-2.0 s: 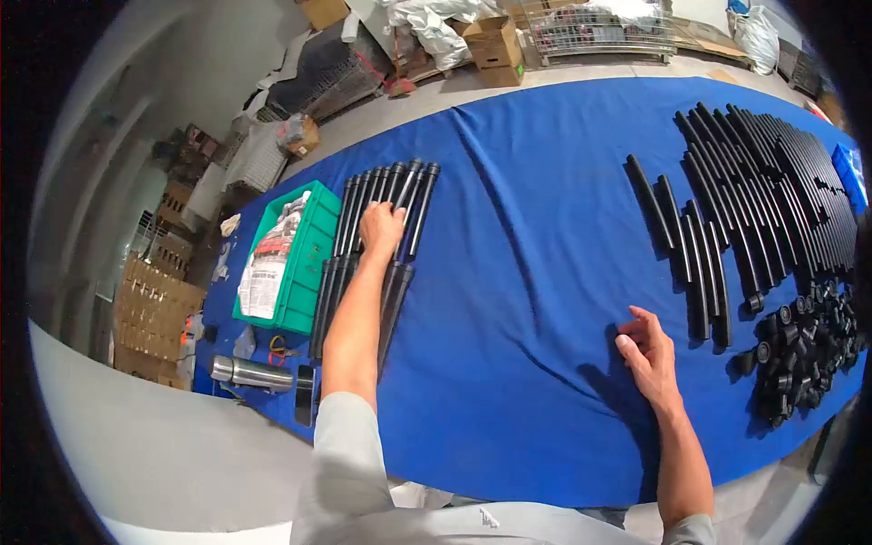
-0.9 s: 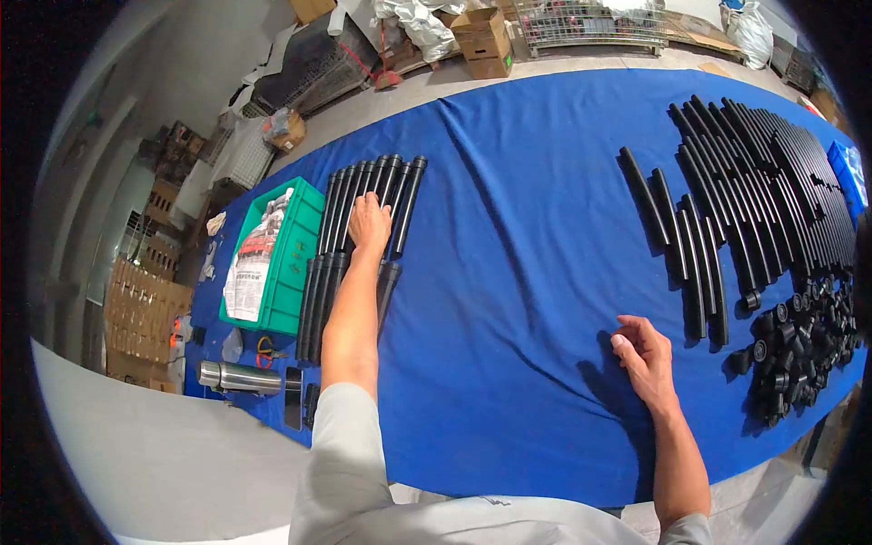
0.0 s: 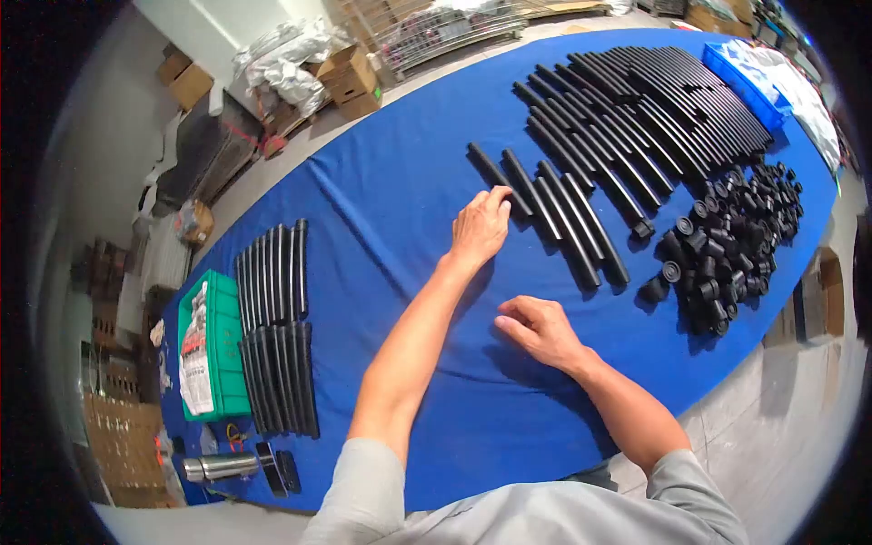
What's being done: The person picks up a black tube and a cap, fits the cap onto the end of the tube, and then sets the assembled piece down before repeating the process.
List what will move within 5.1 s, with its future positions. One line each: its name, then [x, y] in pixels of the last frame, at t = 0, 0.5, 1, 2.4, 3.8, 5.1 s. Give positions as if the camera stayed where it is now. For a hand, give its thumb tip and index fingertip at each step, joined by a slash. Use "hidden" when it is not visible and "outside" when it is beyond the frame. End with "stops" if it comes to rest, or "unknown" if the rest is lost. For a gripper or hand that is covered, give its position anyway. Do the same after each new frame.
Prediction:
black plastic tube: [500, 178] [492, 182] [465, 240] [427, 362] [433, 427] [435, 320]
black round cap: [642, 229] [642, 229] [642, 229] [529, 284] [530, 282] [501, 314]
left hand: [503, 204]/[504, 194] [505, 203]/[480, 184] [475, 271]/[447, 237] [455, 397]/[458, 369] [393, 425]/[421, 403] [446, 324]/[430, 302]
right hand: [499, 323]/[505, 314] [514, 312]/[525, 309] [636, 244]/[650, 229] [477, 353]/[464, 347] [527, 304]/[521, 280] [501, 330]/[494, 304]

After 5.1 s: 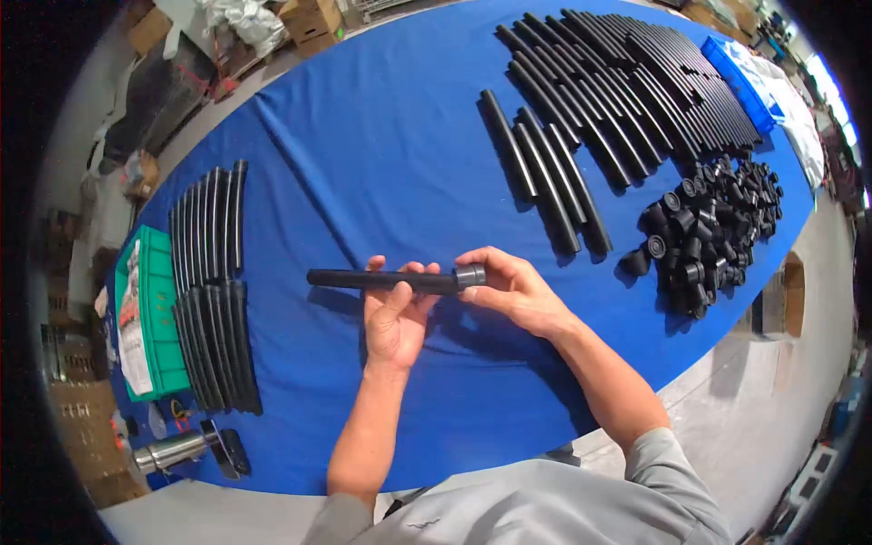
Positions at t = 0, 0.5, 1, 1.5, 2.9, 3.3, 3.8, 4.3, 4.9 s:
black plastic tube: [388, 281] [362, 285] [363, 286] [362, 293] [384, 282] [387, 282] [382, 284] [384, 285] [389, 283]
black round cap: [470, 277] [465, 283] [460, 288] [457, 288] [474, 292] stops
left hand: [402, 285]/[382, 257] [388, 283]/[373, 245] [409, 287]/[384, 269] [412, 287]/[387, 276] [384, 275]/[378, 262] [387, 276]/[379, 266] [388, 279]/[380, 270] stops
right hand: [470, 295]/[460, 263] [460, 298]/[454, 272] [456, 302]/[451, 276] [454, 304]/[451, 274] [453, 309]/[458, 284] [453, 306]/[457, 282] [454, 303]/[457, 279] [455, 301]/[458, 276] [450, 308]/[459, 278]

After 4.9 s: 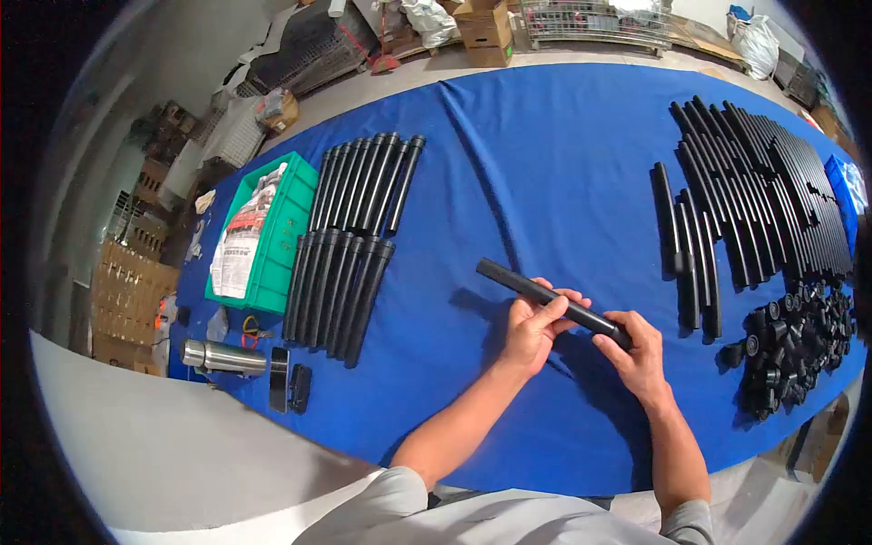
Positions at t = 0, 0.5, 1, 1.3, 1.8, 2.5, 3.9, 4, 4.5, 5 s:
right hand: [597, 338]/[610, 317] [605, 337]/[610, 325] [599, 339]/[610, 315] [600, 341]/[613, 314] [595, 343]/[609, 318] [599, 339]/[605, 328] [604, 328]/[602, 324] [603, 329]/[603, 325] [602, 340]/[602, 333] [594, 345]/[607, 322]

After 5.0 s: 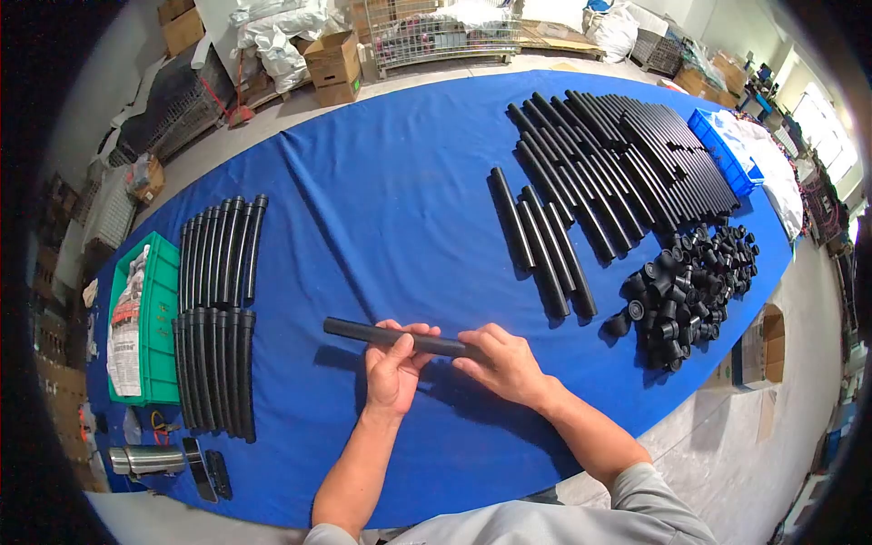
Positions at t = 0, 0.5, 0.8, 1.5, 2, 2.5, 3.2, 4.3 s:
right hand: [456, 364]/[464, 339] [461, 359]/[464, 336] [460, 357]/[462, 331] [457, 362]/[459, 344] [466, 351]/[468, 341] [464, 352]/[465, 340] [460, 357]/[464, 334] [469, 348]/[466, 339]

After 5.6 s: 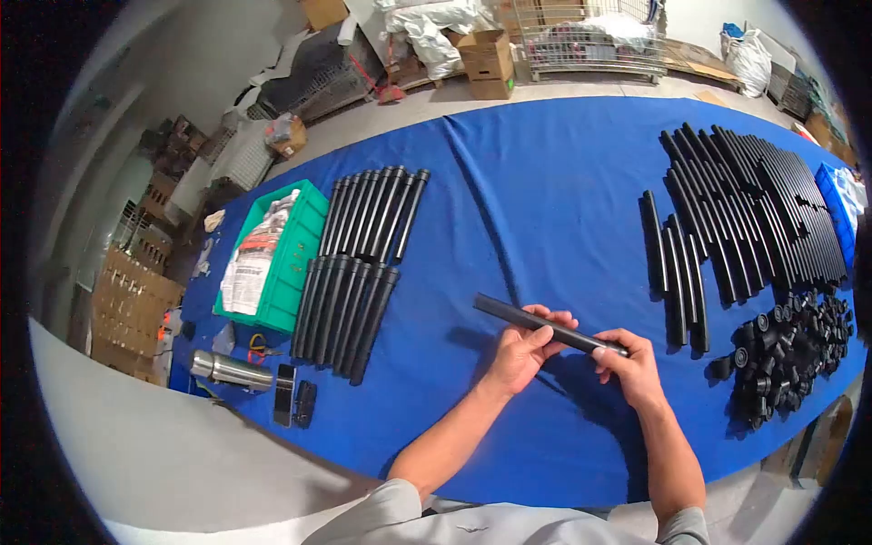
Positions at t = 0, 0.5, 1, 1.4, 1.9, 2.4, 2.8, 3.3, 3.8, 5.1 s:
black plastic tube: [550, 327] [565, 342] [442, 213] [419, 216] [419, 215] [420, 216] stops
black round cap: [619, 353] [632, 348] [462, 172] [434, 177] stops
black plastic tube: [659, 240] [659, 240] [659, 240] [659, 240] [659, 240] [659, 240] [659, 240] [659, 241] [611, 233] [517, 311]
black round cap: [721, 368] [721, 368] [721, 368] [721, 368] [721, 368] [721, 368] [721, 368] [721, 368] [721, 368] [613, 310]
left hand: [542, 324]/[542, 308] [559, 355]/[568, 334] [448, 216]/[437, 210] [426, 211]/[416, 213] [426, 211]/[417, 213] [428, 210]/[418, 209] [445, 201]/[430, 192] [646, 272]/[675, 254] [627, 257]/[610, 216] [524, 322]/[532, 309]
right hand: [597, 350]/[593, 343] [612, 348]/[607, 340] [602, 351]/[614, 309] [606, 347]/[614, 310] [605, 348]/[607, 317] [604, 348]/[602, 326] [611, 346]/[607, 336] [597, 358]/[607, 360] [599, 361]/[613, 363] [609, 325]/[617, 299]

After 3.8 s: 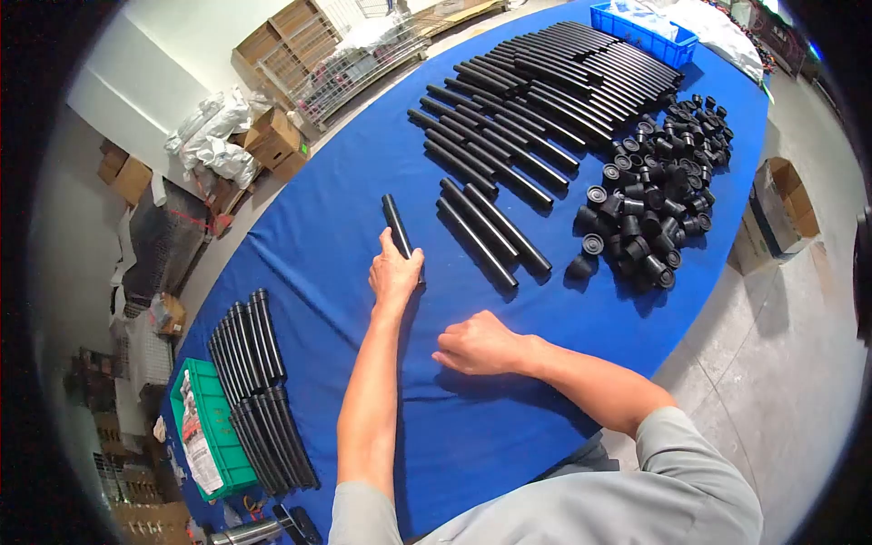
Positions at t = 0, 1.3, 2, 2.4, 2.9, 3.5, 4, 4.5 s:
black plastic tube: [403, 238] [359, 363] [392, 406] [388, 423] [404, 394] [381, 404] [354, 435] [362, 450]
black round cap: [580, 267] [432, 305] stops
left hand: [419, 251]/[385, 230] [355, 374]/[361, 357] [360, 417]/[374, 395] [363, 432]/[383, 410] [407, 438]/[413, 419] [406, 399]/[378, 363] [346, 442]/[344, 417] [353, 462]/[350, 439]
right hand: [440, 358]/[458, 349] [434, 320]/[419, 299] [414, 386]/[409, 368] [417, 383]/[414, 370] [414, 383]/[403, 381] [414, 378]/[408, 373] [419, 383]/[405, 369] [414, 385]/[408, 379]

